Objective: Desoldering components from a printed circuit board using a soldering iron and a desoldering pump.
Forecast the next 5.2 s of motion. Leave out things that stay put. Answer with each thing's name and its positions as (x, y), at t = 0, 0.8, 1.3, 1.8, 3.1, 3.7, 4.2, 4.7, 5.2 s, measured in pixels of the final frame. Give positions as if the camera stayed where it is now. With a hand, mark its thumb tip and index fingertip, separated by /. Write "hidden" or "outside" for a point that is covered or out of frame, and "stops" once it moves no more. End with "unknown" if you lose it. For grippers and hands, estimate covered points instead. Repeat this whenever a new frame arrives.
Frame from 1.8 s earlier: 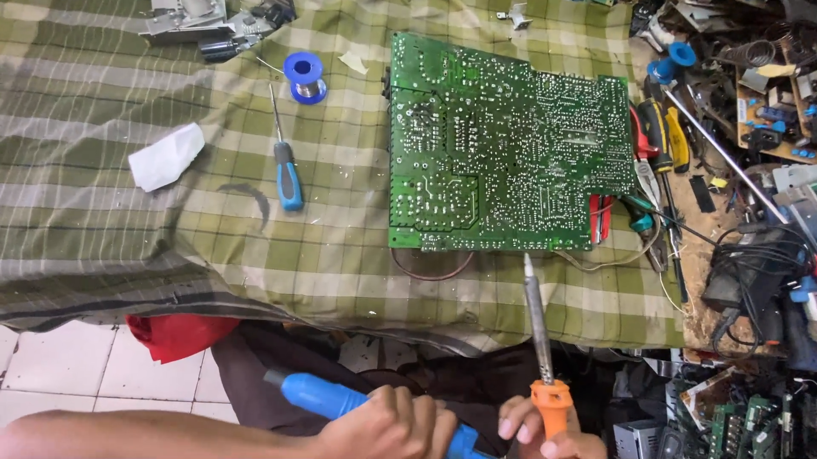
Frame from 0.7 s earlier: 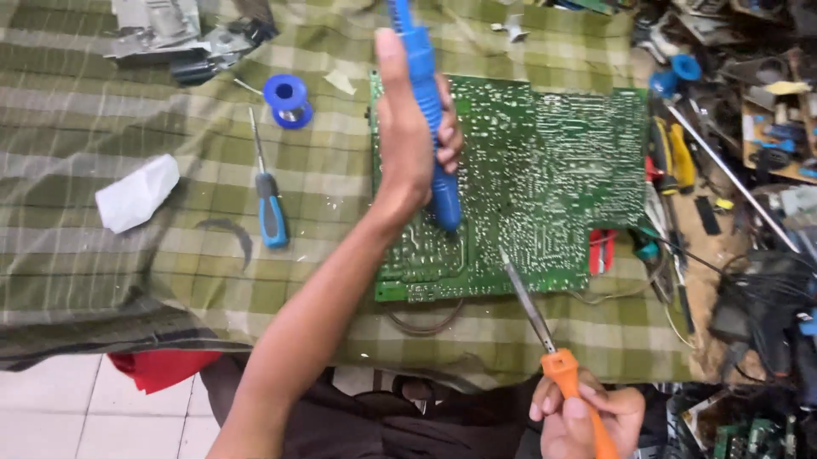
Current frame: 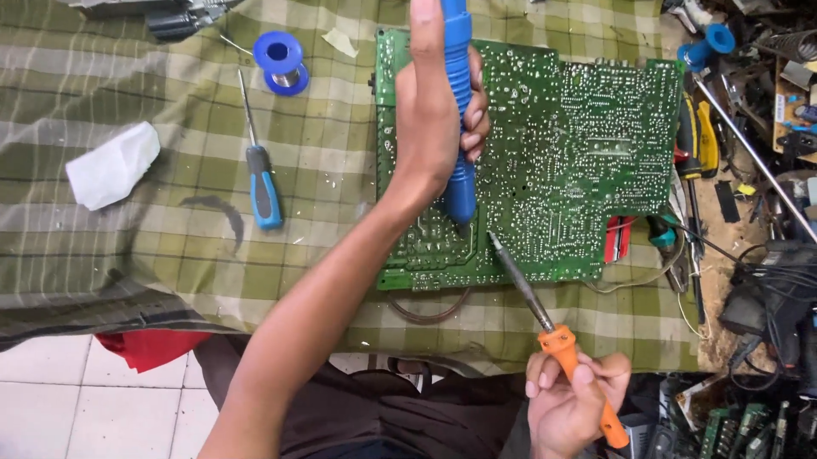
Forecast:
blue desoldering pump body: (460, 128) (464, 137) (484, 145) (415, 111) (223, 390) (251, 383) (276, 377) (335, 234) (291, 75)
blue pump plunger with yellow cap: (454, 10) (444, 36) (470, 37) outside (35, 389) (179, 268) (287, 177) (435, 17) outside
orange-handled soldering iron: (558, 343) (543, 351) (541, 352) (603, 384) outside outside outside stops
large green circuit board: (521, 163) (521, 163) (521, 163) (521, 163) (521, 163) (521, 163) (521, 163) (533, 163) (509, 63)
left hand: (427, 33)/(478, 90) (413, 61)/(484, 91) (445, 76)/(501, 112) (306, 6)/(421, 57) (127, 367)/(151, 362) (163, 343)/(163, 343) (321, 323)/(307, 304) (403, 206)/(384, 183) (337, 37)/(341, 14)
right hand: (577, 371)/(588, 375) (555, 381)/(565, 389) (553, 382)/(567, 393) (616, 431)/(621, 422) outside outside (700, 167)/(706, 150) (681, 119)/(669, 153) (687, 35)/(699, 54)

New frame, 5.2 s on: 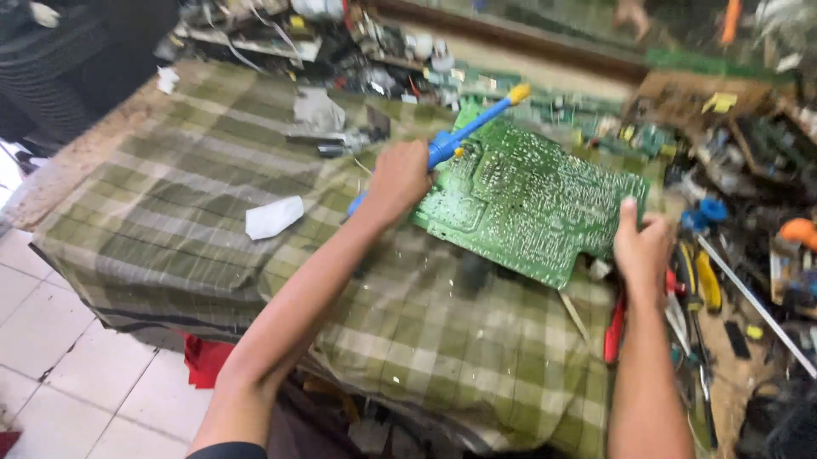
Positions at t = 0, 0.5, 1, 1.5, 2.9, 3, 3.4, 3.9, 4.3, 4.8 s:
blue desoldering pump body: (393, 181) (471, 226) (448, 250) (389, 344) (356, 457) (354, 456) outside (324, 422) (360, 415) (354, 416)
blue pump plunger with yellow cap: (479, 121) (590, 244) (548, 283) (517, 352) outside outside outside outside outside outside
large green circuit board: (526, 198) (505, 217) stops
left hand: (422, 167)/(427, 156) (524, 249)/(522, 230) (505, 251)/(503, 260) (418, 329)/(420, 348) (379, 445)/outside (383, 438)/outside outside (344, 421)/(348, 423) (378, 418)/(366, 419) (377, 436)/(376, 434)
right hand: (636, 195)/(652, 208) (583, 251)/(589, 240) (522, 301)/(524, 272) (452, 381)/(456, 343) outside outside outside outside outside outside

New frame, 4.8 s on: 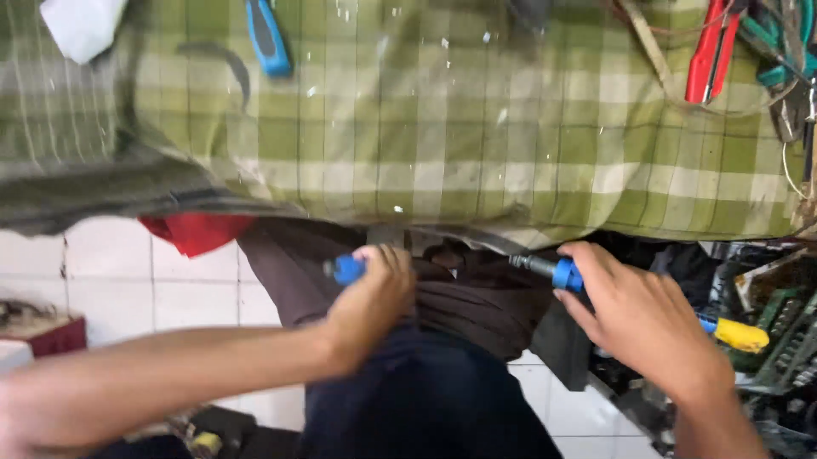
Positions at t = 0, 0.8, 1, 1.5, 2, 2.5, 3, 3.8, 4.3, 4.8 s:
blue desoldering pump body: (360, 268) (399, 256) (408, 255) (403, 211) (367, 51) (349, 52) (341, 49) (383, 89) (301, 49) (328, 83)
blue pump plunger with yellow cap: (632, 300) (666, 312) (703, 256) (651, 233) (520, 281) (497, 267) (487, 257) (475, 278) (498, 304) (495, 313)
left hand: (394, 283)/(392, 278) (389, 273)/(424, 241) (369, 251)/(436, 239) (368, 216)/(420, 160) outside outside outside/(346, 27) (356, 26)/(391, 56) outside (258, 17)/(326, 36)
right hand: (557, 309)/(567, 271) (644, 341)/(644, 285) (651, 285)/(700, 231) (594, 245)/(621, 197) (498, 287)/(520, 245) (476, 271)/(492, 237) (464, 261)/(484, 233) (463, 273)/(475, 248) (488, 311)/(495, 286) (481, 318)/(489, 292)

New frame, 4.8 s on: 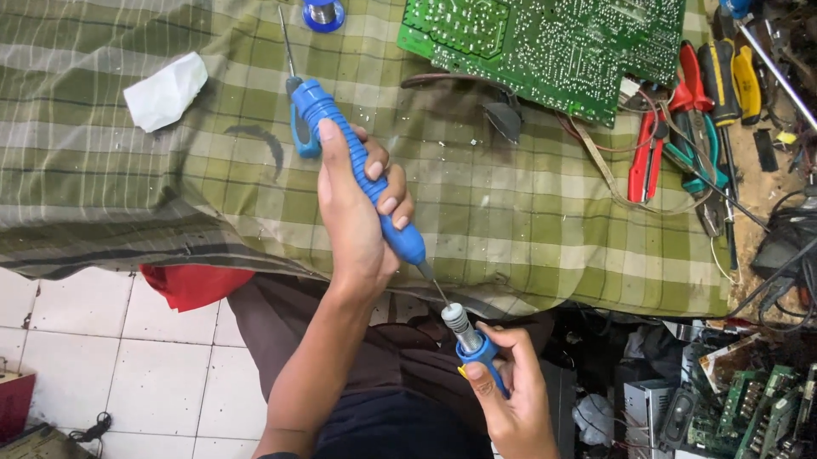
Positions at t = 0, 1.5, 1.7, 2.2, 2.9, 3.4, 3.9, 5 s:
blue desoldering pump body: (363, 172) (362, 183) (397, 199) (381, 198) (409, 155) (338, 180) (297, 199) (343, 282)
blue pump plunger with yellow cap: (483, 361) (480, 356) (475, 353) (480, 360) (562, 355) (558, 361) (579, 363) (601, 366)
left hand: (322, 130)/(363, 140) (346, 156)/(372, 157) (379, 169)/(404, 188) (354, 159)/(387, 173) (459, 167)/(442, 123) (364, 189)/(375, 215) (374, 191)/(373, 227) (426, 334)/(387, 274)
right hand: (471, 364)/(477, 342) (467, 360)/(479, 336) (465, 360)/(474, 337) (469, 365)/(475, 339) (553, 361)/(571, 342) (549, 370)/(566, 348) (567, 375)/(588, 343) (559, 372)/(590, 341)

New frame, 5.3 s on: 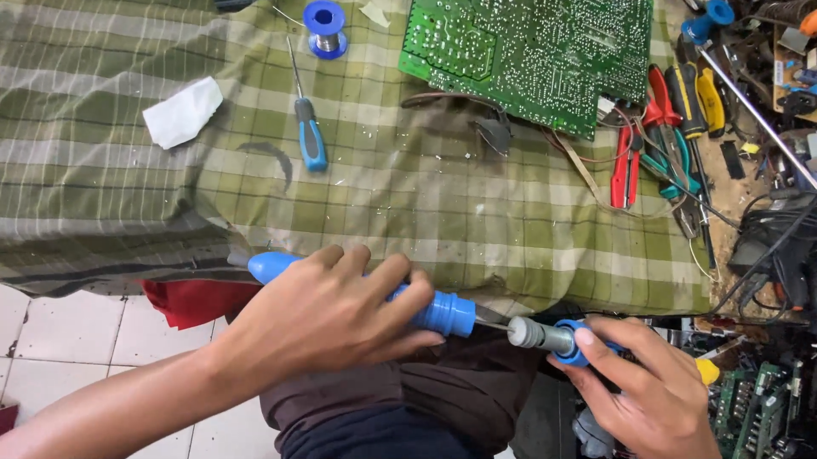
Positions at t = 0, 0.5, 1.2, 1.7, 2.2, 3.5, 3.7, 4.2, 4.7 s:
blue desoldering pump body: (364, 292) (367, 306) (394, 322) (392, 344) (366, 325) (369, 351) (381, 351) (378, 360) (366, 347)
blue pump plunger with yellow cap: (600, 349) (583, 349) (584, 345) (554, 361) (551, 346) (559, 366) (588, 376) (562, 360) (547, 356)
left hand: (444, 338)/(407, 289) (449, 347)/(412, 301) (464, 337)/(442, 309) (454, 339)/(466, 321) (415, 303)/(414, 313) (435, 334)/(431, 332) (422, 370)/(406, 342) (396, 358)/(390, 359) (406, 377)/(377, 350)
right hand: (558, 353)/(582, 335) (540, 355)/(540, 339) (512, 361)/(532, 329) (514, 377)/(501, 338) (480, 385)/(493, 317) (511, 388)/(505, 337) (523, 371)/(513, 343) (479, 377)/(489, 332) (459, 363)/(470, 324)

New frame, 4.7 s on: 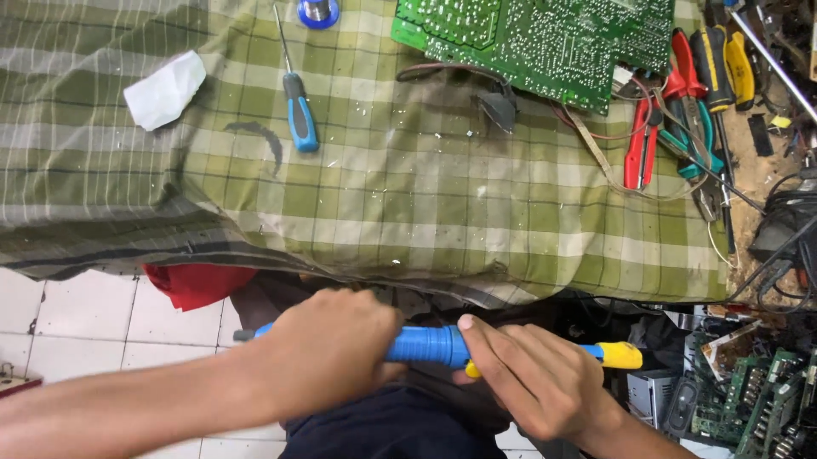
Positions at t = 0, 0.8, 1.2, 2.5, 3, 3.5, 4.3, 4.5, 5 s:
blue desoldering pump body: (357, 340) (370, 291) (378, 294) (502, 106) (534, 58) (524, 71) (446, 97) (451, 93) (457, 75)
blue pump plunger with yellow cap: (549, 352) (540, 299) (540, 311) outside outside outside outside outside outside
green and black screwdriver: (674, 143) (674, 143) (674, 143) hidden hidden (680, 122) (688, 132) (708, 97) (720, 1)
left hand: (401, 369)/(372, 341) (411, 317)/(383, 295) (393, 277)/(395, 295) (589, 83)/(579, 39) (598, 13)/outside (567, 8)/outside outside outside outside
right hand: (453, 361)/(465, 320) (440, 314)/(452, 270) (449, 328)/(459, 283) outside (691, 79)/(690, 79) (682, 146)/(699, 120) (671, 138)/(694, 107) (668, 138)/(690, 126) (744, 116)/(723, 114)

